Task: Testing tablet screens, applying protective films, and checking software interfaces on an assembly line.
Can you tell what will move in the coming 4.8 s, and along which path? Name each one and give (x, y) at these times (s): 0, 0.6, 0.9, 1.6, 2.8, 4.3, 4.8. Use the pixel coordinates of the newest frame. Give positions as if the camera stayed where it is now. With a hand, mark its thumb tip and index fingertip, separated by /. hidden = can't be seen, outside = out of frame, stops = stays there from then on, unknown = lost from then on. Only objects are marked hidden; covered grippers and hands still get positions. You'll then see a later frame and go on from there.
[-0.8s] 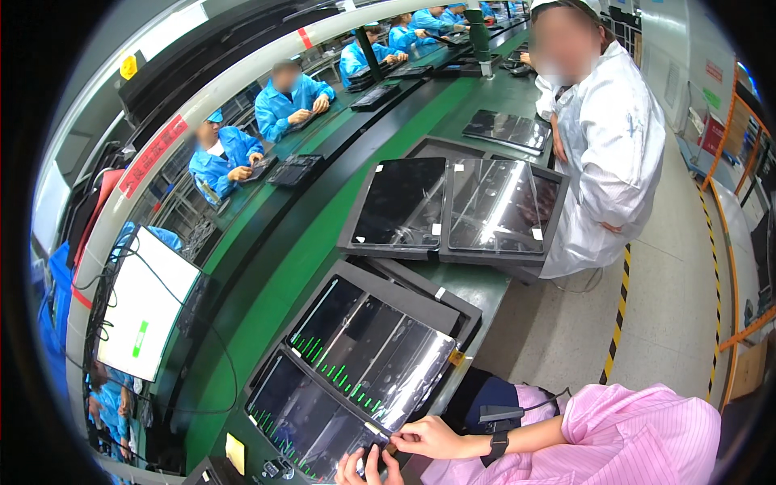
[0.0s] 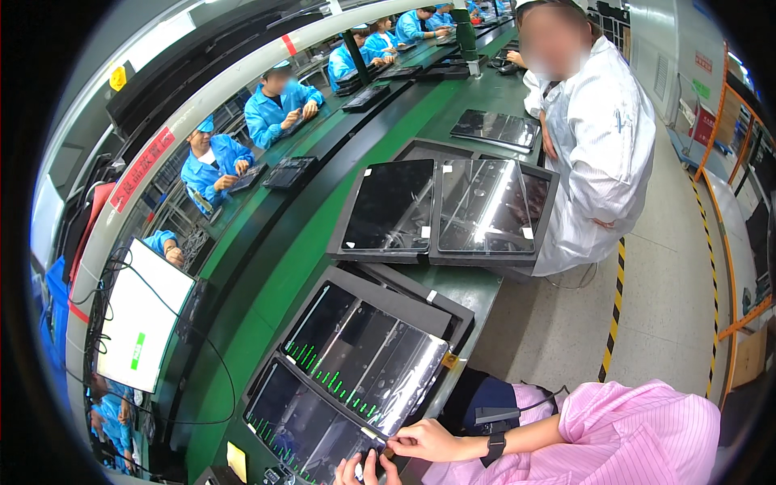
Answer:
left hand: (378, 456)/(371, 455) (377, 455)/(370, 454) (418, 480)/(404, 472) (438, 448)/(434, 438) (364, 484)/(350, 469) (380, 457)/(369, 445) (380, 457)/(370, 445)
right hand: (390, 448)/(391, 443) (389, 446)/(398, 446) (487, 446)/(481, 436) (512, 200)/(501, 186) (406, 448)/(407, 447) (386, 444)/(393, 444) (387, 444)/(393, 442)

